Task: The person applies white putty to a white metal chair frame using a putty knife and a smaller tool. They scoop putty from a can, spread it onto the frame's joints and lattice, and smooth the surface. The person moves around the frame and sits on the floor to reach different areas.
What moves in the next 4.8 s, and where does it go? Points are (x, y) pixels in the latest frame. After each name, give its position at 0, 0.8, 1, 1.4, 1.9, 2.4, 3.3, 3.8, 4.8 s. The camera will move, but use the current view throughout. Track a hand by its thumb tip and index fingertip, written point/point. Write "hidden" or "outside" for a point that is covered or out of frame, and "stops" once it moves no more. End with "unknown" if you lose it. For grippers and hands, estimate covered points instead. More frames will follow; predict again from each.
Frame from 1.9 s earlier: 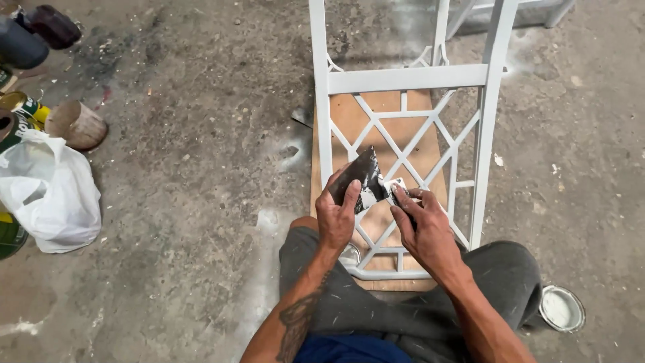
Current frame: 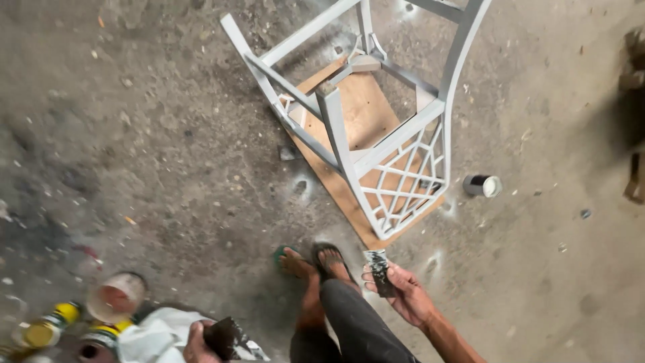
wide metal scraper blade with white putty: (232, 341) outside outside outside outside outside outside outside outside
small narrow putty knife: (381, 272) (249, 57) (272, 28) (326, 49) (360, 62) (445, 60) (442, 53) (455, 48) (454, 51)
left hand: (193, 318)/(205, 320) outside outside outside/(431, 4) (433, 35)/(462, 45) outside outside stops
right hand: (389, 271)/(372, 262) (258, 62)/(238, 57) (278, 31)/(265, 28) (328, 50)/(332, 51) (356, 65)/(364, 62) (445, 52)/(451, 62) (446, 44)/(450, 54) (456, 40)/(460, 46) (452, 45)/(457, 53)

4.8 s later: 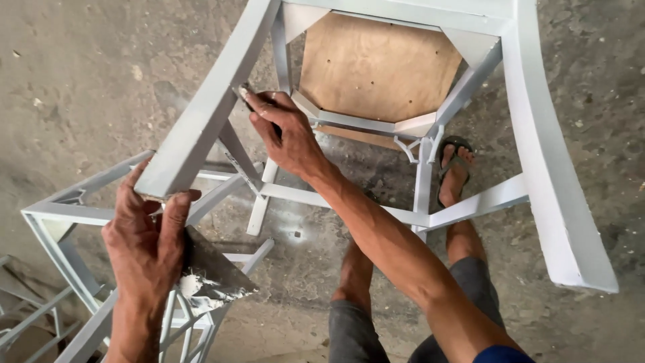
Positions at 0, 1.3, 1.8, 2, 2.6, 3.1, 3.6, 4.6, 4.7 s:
wide metal scraper blade with white putty: (210, 272) (369, 351) (330, 323) (316, 312) (297, 314) (257, 275) (241, 268) (246, 263) (247, 262)
small narrow putty knife: (252, 103) (457, 318) (412, 315) (395, 314) (372, 312) (289, 257) (264, 223) (265, 213) (265, 210)
left hand: (183, 194)/(154, 161) (340, 343)/(348, 336) (311, 324)/(315, 325) (295, 307)/(298, 307) (281, 302)/(285, 310) (240, 252)/(250, 243) (233, 239)/(246, 236) (243, 237)/(252, 240) (242, 235)/(252, 234)
right hand: (254, 117)/(247, 94) (460, 331)/(451, 307) (419, 333)/(413, 314) (397, 326)/(397, 311) (375, 323)/(375, 308) (291, 267)/(289, 253) (263, 235)/(259, 224) (268, 222)/(261, 213) (268, 220)/(260, 211)

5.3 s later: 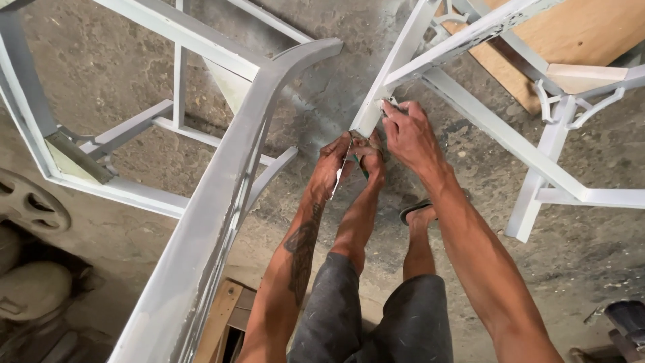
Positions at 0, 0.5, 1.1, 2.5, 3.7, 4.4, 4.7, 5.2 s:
wide metal scraper blade with white putty: (340, 171) (341, 176) (342, 172) (377, 204) (527, 305) (534, 293) (625, 322) (638, 310)
small narrow putty knife: (392, 106) (380, 140) (378, 124) (431, 202) (563, 324) (605, 320) (635, 318) (644, 315)
left hand: (350, 135)/(359, 132) (352, 134)/(360, 136) (347, 137)/(359, 143) (364, 182)/(361, 182) (528, 293)/(523, 285) (532, 291)/(526, 283) (625, 317)/(619, 306) (640, 301)/(629, 300)
right hand: (386, 121)/(382, 106) (373, 154)/(367, 137) (374, 142)/(365, 128) (427, 216)/(425, 197) (554, 335)/(562, 320) (603, 333)/(601, 313) (634, 334)/(629, 313) (644, 329)/(636, 309)

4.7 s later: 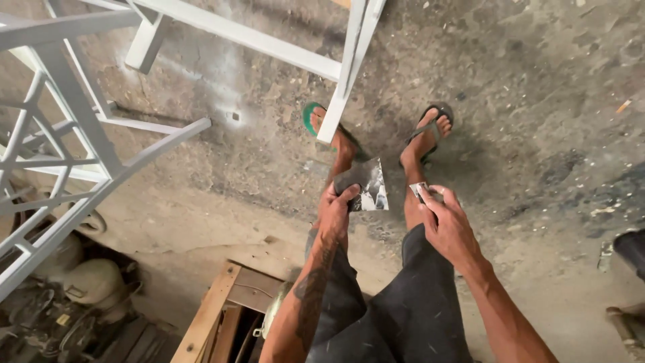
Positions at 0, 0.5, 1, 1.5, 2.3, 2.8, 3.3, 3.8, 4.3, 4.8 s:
wide metal scraper blade with white putty: (364, 187) (375, 172) (370, 179) (344, 176) (311, 160) (322, 143) (299, 162) (318, 183) (396, 176) outside
small narrow putty knife: (421, 194) (433, 190) (440, 184) (442, 173) (458, 99) (518, 35) (548, 45) (592, 59) (585, 86) outside
left hand: (360, 181)/(356, 171) (370, 161)/(367, 164) (361, 167)/(362, 164) (329, 173)/(341, 167) (297, 158)/(302, 156) (302, 141)/(308, 135) (272, 156)/(280, 140) (283, 171)/(292, 147) (378, 153)/(387, 144) outside
right hand: (421, 210)/(417, 190) (432, 203)/(427, 186) (439, 199)/(436, 178) (442, 191)/(444, 167) (461, 110)/(455, 89) (520, 51)/(517, 39) (547, 55)/(542, 41) (591, 73)/(585, 54) (589, 105)/(585, 82) outside

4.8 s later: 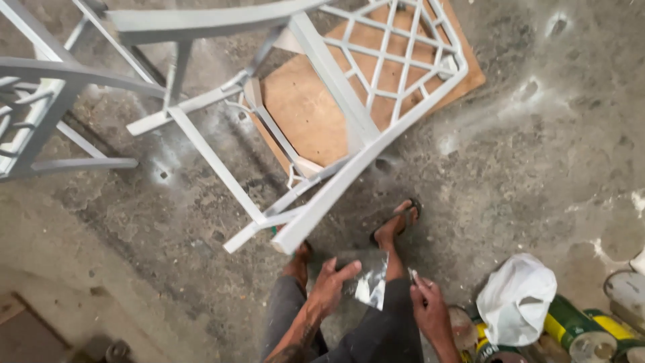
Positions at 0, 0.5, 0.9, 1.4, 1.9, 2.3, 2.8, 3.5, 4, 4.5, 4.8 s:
wide metal scraper blade with white putty: (365, 278) (431, 255) (394, 250) (393, 248) (418, 238) (477, 216) (519, 146) (534, 46) (582, 30) (536, 64) (508, 59)
small narrow putty knife: (415, 279) (492, 273) (462, 278) (454, 272) (466, 278) (513, 272) (559, 213) (622, 46) outside (628, 30) (615, 12)
left hand: (361, 262)/(362, 258) (424, 244)/(421, 245) (390, 246)/(386, 241) (390, 246)/(388, 239) (416, 234)/(406, 227) (474, 210)/(465, 204) (510, 135)/(500, 140) (536, 47)/(524, 62) (576, 30)/(559, 40) (528, 66)/(516, 71) (500, 60)/(486, 65)
right hand: (415, 289)/(416, 275) (489, 278)/(487, 268) (463, 284)/(459, 274) (455, 282)/(452, 270) (469, 285)/(463, 274) (516, 278)/(507, 269) (561, 215)/(550, 209) outside/(626, 51) outside outside/(624, 37) (631, 14)/(606, 17)

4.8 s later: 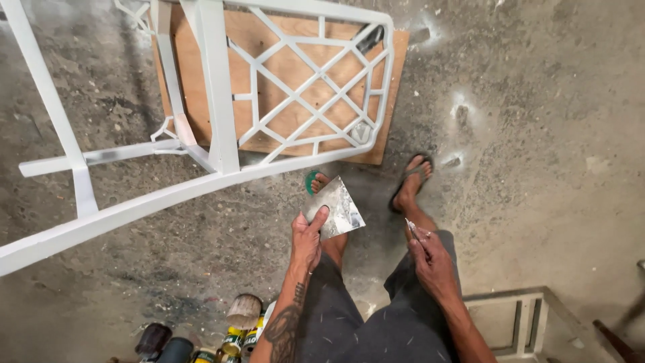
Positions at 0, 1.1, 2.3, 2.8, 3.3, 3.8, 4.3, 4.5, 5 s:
wide metal scraper blade with white putty: (334, 210) (442, 105) (367, 184) (340, 229) (328, 273) (313, 292) (305, 292) (308, 287) hidden
small narrow putty knife: (413, 231) (490, 112) (428, 160) (404, 182) (357, 228) (346, 232) (339, 241) (346, 238) (346, 247)
left hand: (325, 208)/(323, 198) (430, 105)/(422, 102) (355, 198)/(335, 194) (324, 244)/(319, 231) (319, 282)/(322, 274) (306, 298)/(310, 295) (300, 303)/(304, 295) (300, 299)/(304, 288) unknown
right hand: (414, 242)/(411, 227) (498, 116)/(489, 115) (436, 172)/(447, 168) (399, 196)/(413, 194) (353, 239)/(368, 234) (353, 246)/(357, 242) (335, 253)/(348, 246) (341, 252)/(351, 240) (346, 255)/(346, 252)

